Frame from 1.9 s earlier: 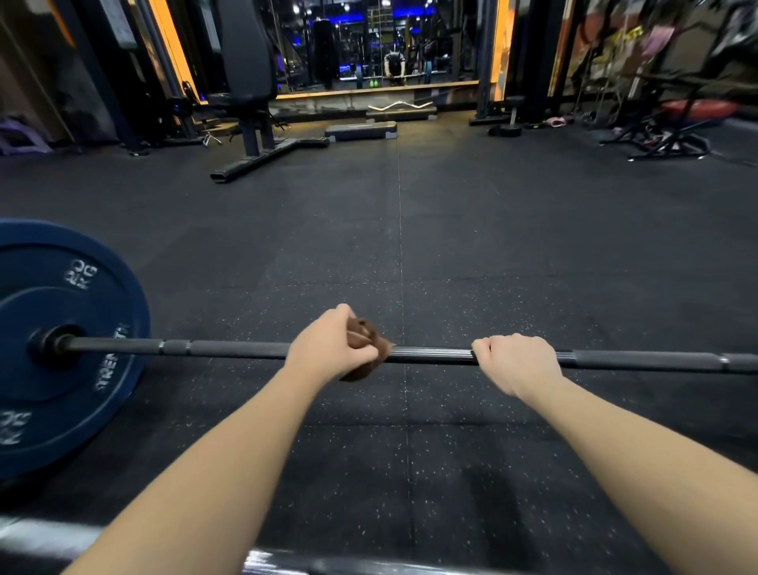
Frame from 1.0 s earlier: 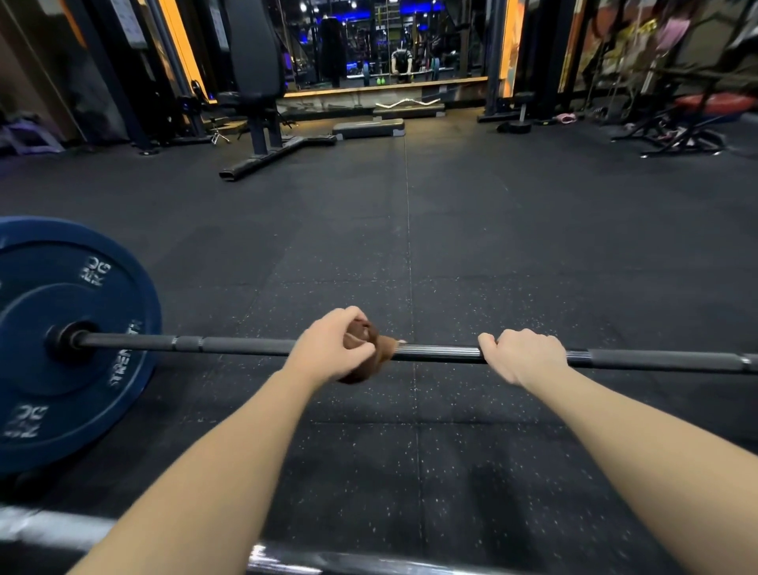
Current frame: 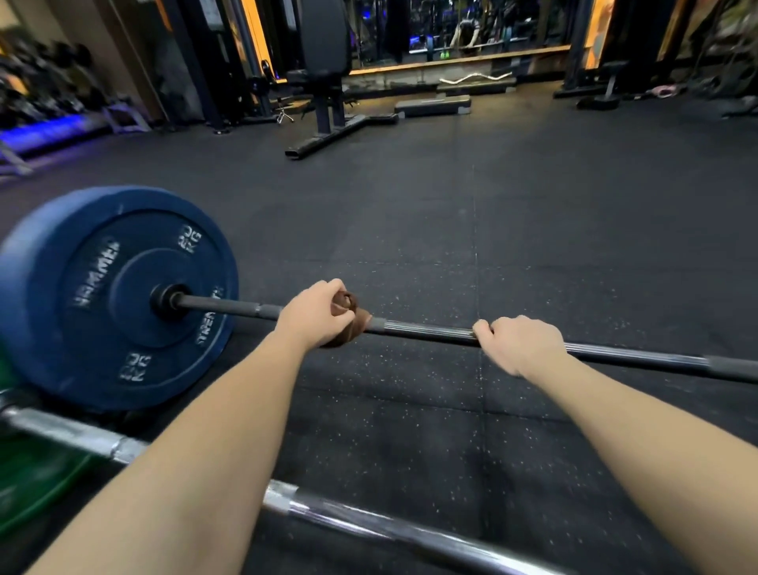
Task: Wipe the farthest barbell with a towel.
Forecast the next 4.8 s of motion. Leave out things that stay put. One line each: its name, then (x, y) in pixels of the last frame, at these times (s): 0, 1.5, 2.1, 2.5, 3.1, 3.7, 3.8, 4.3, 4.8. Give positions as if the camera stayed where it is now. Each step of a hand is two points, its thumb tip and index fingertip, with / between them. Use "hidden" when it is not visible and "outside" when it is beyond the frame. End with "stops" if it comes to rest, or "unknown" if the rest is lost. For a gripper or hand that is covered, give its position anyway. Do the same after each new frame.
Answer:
brown towel: (346, 319) (325, 299) (234, 285) (244, 299) (219, 291) (374, 309) (412, 313) (492, 313) (486, 335)
left hand: (351, 311)/(343, 302) (331, 308)/(319, 297) (238, 296)/(221, 284) (255, 299)/(238, 296) (224, 301)/(205, 290) (374, 320)/(367, 299) (410, 325)/(404, 303) (499, 325)/(485, 312) (494, 349)/(486, 328)
right hand: (497, 329)/(496, 342) (494, 326)/(507, 355) (499, 328)/(508, 354) (498, 325)/(507, 354) (497, 325)/(509, 353) (494, 329)/(507, 356) (501, 339)/(508, 355) (560, 326)/(573, 355) (574, 331)/(589, 362)

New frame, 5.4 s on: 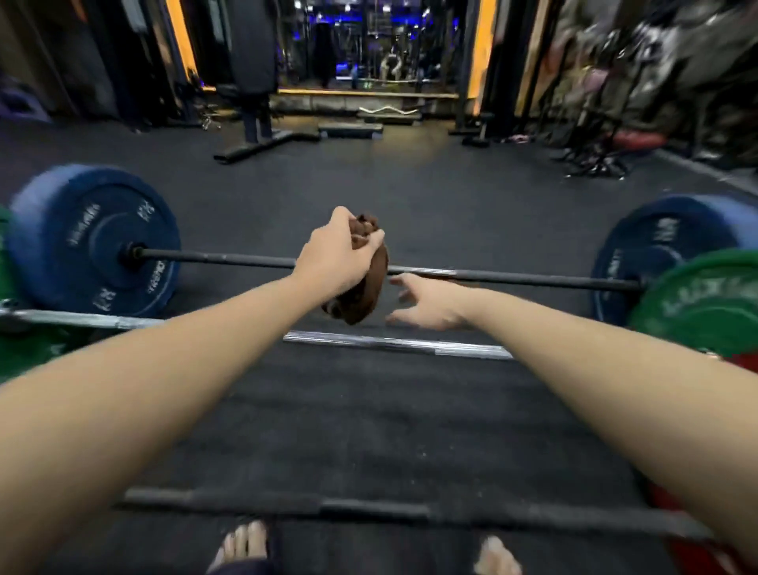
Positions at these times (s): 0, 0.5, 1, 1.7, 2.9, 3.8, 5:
brown towel: (364, 270) outside outside outside outside outside outside
right hand: (386, 316)/(392, 282) outside outside outside outside outside outside

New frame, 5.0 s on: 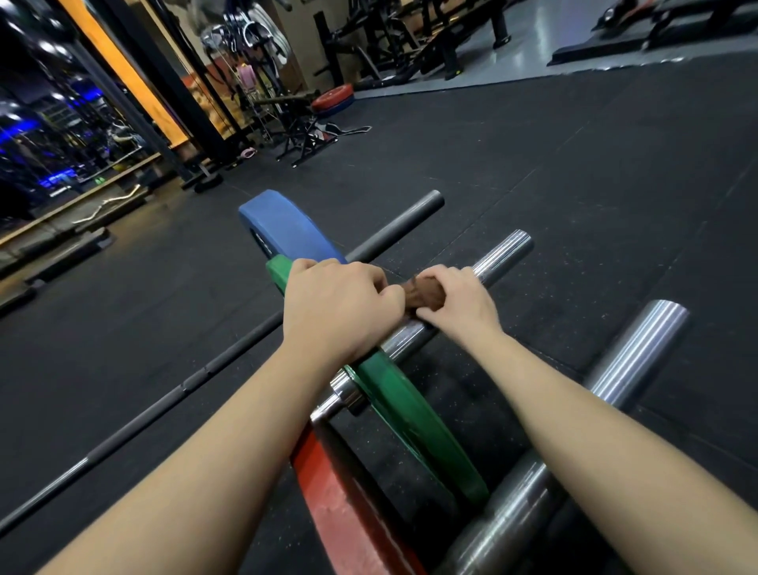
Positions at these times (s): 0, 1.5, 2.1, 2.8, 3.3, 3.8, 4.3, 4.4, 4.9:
brown towel: (423, 293) (515, 274) (480, 308) (465, 322) (426, 359) (528, 251) (454, 270) (479, 255) (393, 312)
left hand: (385, 281)/(379, 299) (371, 264)/(372, 279) (371, 261)/(371, 276) (370, 262)/(370, 280) (368, 260)/(367, 276) (371, 266)/(372, 282) (372, 264)/(373, 283) (373, 265)/(374, 282) (365, 258)/(369, 275)
right hand: (418, 311)/(421, 281) (520, 266)/(520, 264) (505, 278)/(503, 290) (484, 292)/(473, 296) (446, 335)/(424, 340) (515, 265)/(535, 254) (462, 284)/(468, 264) (485, 272)/(495, 252) (394, 328)/(408, 312)

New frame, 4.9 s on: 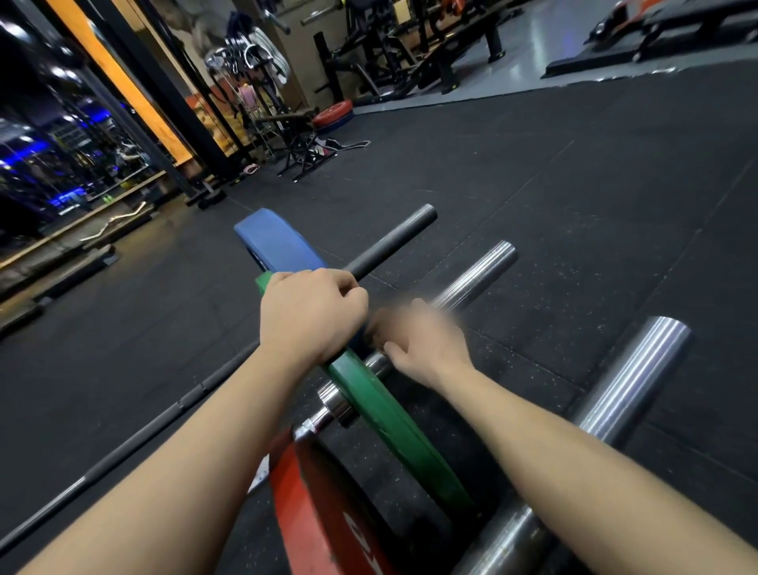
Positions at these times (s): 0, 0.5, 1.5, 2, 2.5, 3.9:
brown towel: (385, 327) (387, 342) (472, 302) (430, 341) (462, 282) outside
left hand: (351, 277)/(357, 293) (350, 280)/(356, 296) (378, 306)/(382, 318) (373, 301)/(382, 315) (374, 301)/(371, 316) outside
right hand: (386, 343)/(400, 327) (389, 358)/(393, 338) (454, 255)/(463, 264) (394, 322)/(413, 326) (445, 281)/(468, 282) outside

